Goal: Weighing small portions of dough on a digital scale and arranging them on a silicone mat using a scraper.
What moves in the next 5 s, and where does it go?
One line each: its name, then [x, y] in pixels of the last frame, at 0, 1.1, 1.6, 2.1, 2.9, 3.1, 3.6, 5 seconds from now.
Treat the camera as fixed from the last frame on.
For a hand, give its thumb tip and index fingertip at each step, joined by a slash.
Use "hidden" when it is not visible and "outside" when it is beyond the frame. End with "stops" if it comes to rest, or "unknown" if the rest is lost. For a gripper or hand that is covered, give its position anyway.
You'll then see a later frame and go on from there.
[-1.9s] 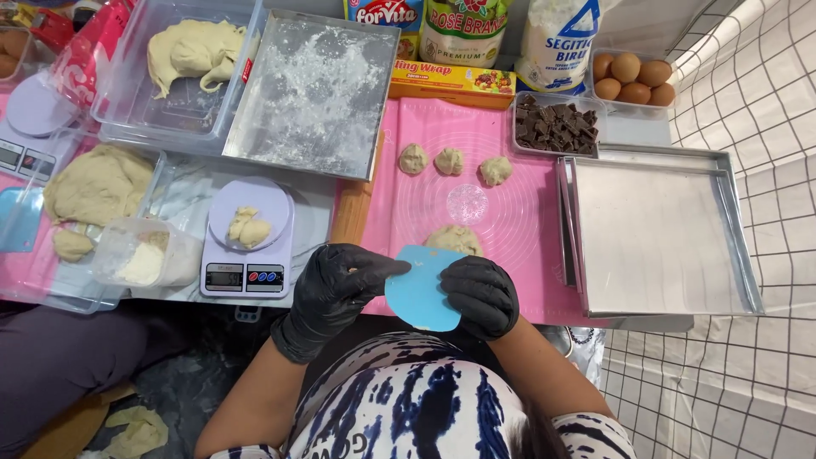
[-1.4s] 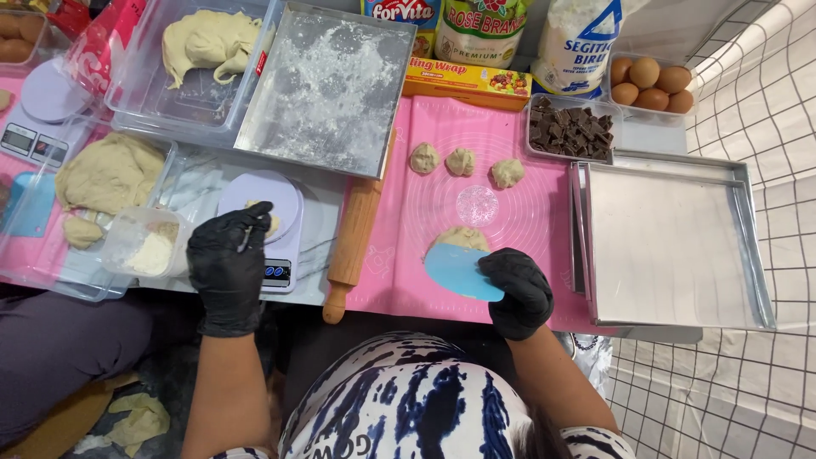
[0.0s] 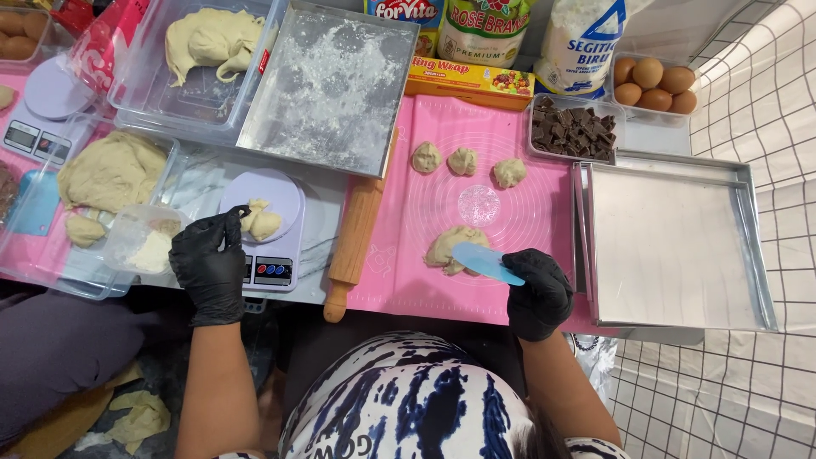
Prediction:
blue plastic dough scraper: [487, 264] [488, 263] [491, 264] [492, 263] [505, 261] [504, 261] [531, 241] [492, 252]
left hand: [236, 212]/[239, 208] [241, 220]/[227, 227] [234, 195]/[212, 228] [221, 221]/[213, 205] [152, 237]/[176, 203] [160, 239]/[185, 200] [242, 233]/[243, 205] [430, 256]/[414, 257]
right hand: [509, 265]/[513, 262] [505, 266]/[515, 264] [509, 265]/[519, 261] [510, 264]/[521, 261] [523, 263]/[533, 265] [523, 264]/[533, 268] [552, 239]/[562, 234] [508, 248]/[518, 239]

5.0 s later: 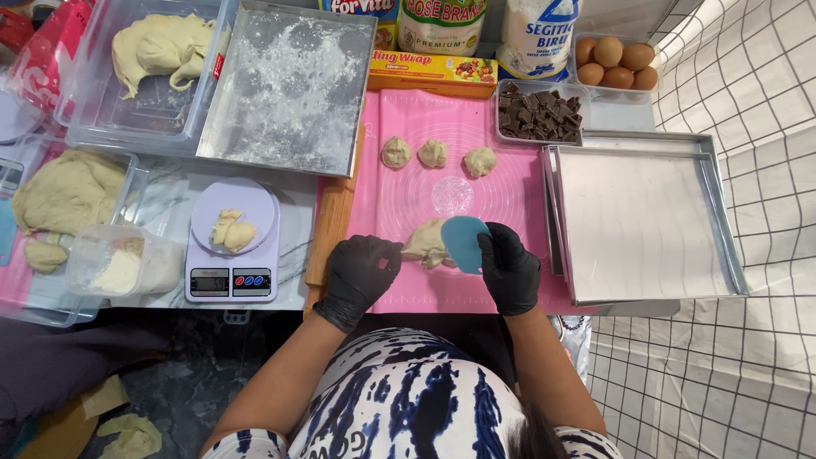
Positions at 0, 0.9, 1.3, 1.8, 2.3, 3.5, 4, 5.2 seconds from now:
blue plastic dough scraper: [467, 244] [477, 241] [476, 242] [483, 241] [485, 241] [405, 241] [389, 237] [387, 257]
medium dough lump: [432, 242] [404, 252] stops
left hand: [405, 252]/[390, 254] [225, 235]/[208, 236] [256, 265]/[224, 233] [190, 222]/[176, 216] [169, 231]/[187, 217] [376, 271]/[372, 261] stops
right hand: [483, 238]/[492, 228] [495, 232]/[506, 223] [493, 232]/[504, 222] [502, 231]/[513, 224] [504, 237]/[511, 226] [407, 244]/[413, 230] [395, 243]/[394, 228] [399, 242]/[409, 231]

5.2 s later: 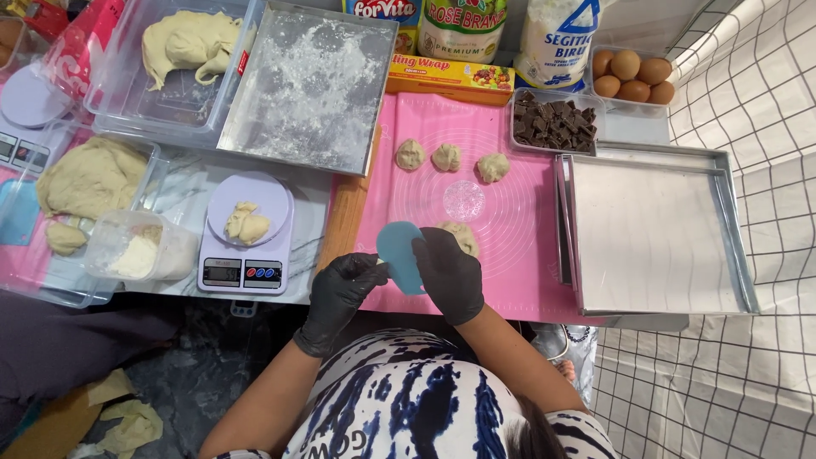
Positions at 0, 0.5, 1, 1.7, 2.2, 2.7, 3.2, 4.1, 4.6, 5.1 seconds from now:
blue plastic dough scraper: [403, 256] [460, 246] [472, 249] [471, 249] [472, 249] [471, 250] [472, 249] [476, 250] [482, 250] [492, 253]
left hand: [391, 271]/[383, 259] [228, 232]/[232, 218] [217, 241]/[221, 212] [216, 208]/[209, 203] [215, 214]/[216, 207] [225, 223]/[224, 215] [225, 243]/[234, 218] [187, 240]/[159, 189] [285, 234]/[229, 187] [270, 205]/[254, 206]
right hand: [416, 242]/[426, 232] [484, 226]/[493, 221] [495, 229]/[505, 223] [496, 231]/[506, 224] [495, 230]/[505, 224] [495, 228]/[503, 222] [494, 227]/[503, 221] [500, 237]/[506, 230] [506, 234]/[515, 228] [517, 236]/[527, 230]

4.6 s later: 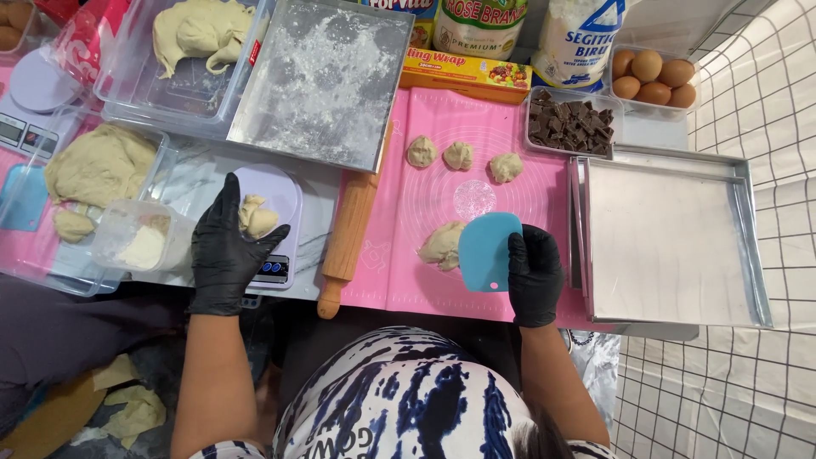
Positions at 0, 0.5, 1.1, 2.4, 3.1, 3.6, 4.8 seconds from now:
blue plastic dough scraper: [490, 251] [500, 255] [513, 256] [507, 257] [511, 257] [518, 254] [510, 248]
small dough portion: [258, 217] [254, 215] [253, 215] [237, 212] [210, 206] [314, 212] [455, 104]
left hand: [290, 228]/[235, 180] [276, 198]/[260, 198] [249, 184]/[255, 198] [264, 219]/[242, 190] [210, 193]/[200, 179] [256, 203]/[299, 176] [459, 93]/[472, 64]
right hand: [515, 237]/[524, 230] [526, 238]/[537, 233] [538, 239]/[540, 234] [532, 239]/[536, 236] [536, 238]/[539, 236] [547, 237]/[548, 234] [533, 239]/[543, 233]

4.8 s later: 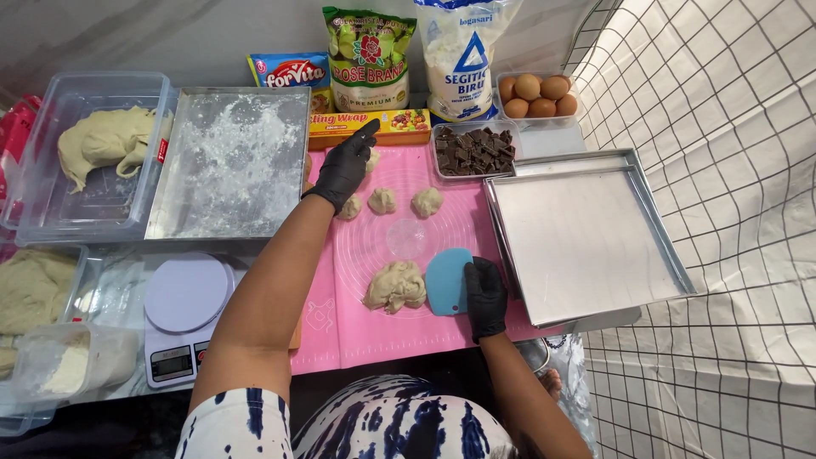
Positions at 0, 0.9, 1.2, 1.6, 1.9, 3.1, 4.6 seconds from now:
left hand: [368, 149]/[374, 122] [370, 148]/[370, 118] [366, 157]/[370, 107] [364, 148]/[368, 118] [362, 153]/[365, 107] [372, 143]/[367, 113] [351, 331]/[316, 284]

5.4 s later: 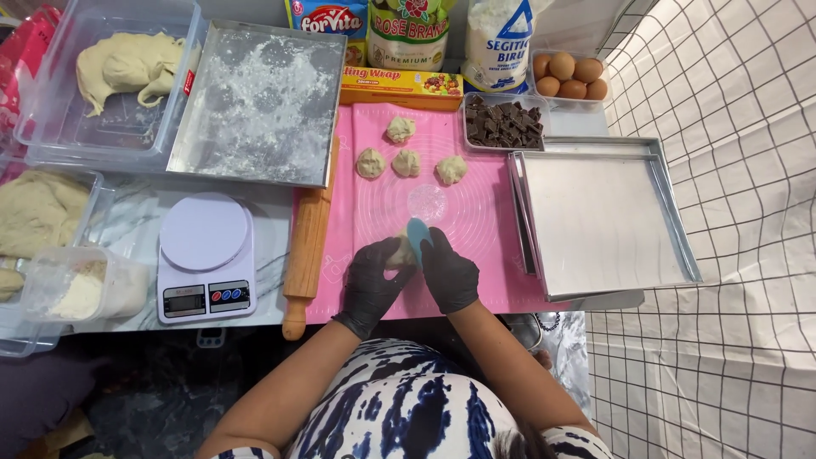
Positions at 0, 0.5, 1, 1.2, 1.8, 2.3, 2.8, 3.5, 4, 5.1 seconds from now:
blue plastic dough scraper: [418, 241] [411, 237] [399, 222] [397, 220] [416, 241] [419, 230] [374, 220] [408, 233] [388, 214] [384, 221]
right hand: [426, 251]/[432, 235] [420, 253]/[423, 229] [404, 228]/[404, 212] [401, 221]/[397, 205] [421, 246]/[430, 229] [425, 232]/[434, 218] [379, 237]/[373, 215] [418, 250]/[422, 227] [390, 235]/[392, 213] [392, 248]/[392, 222]

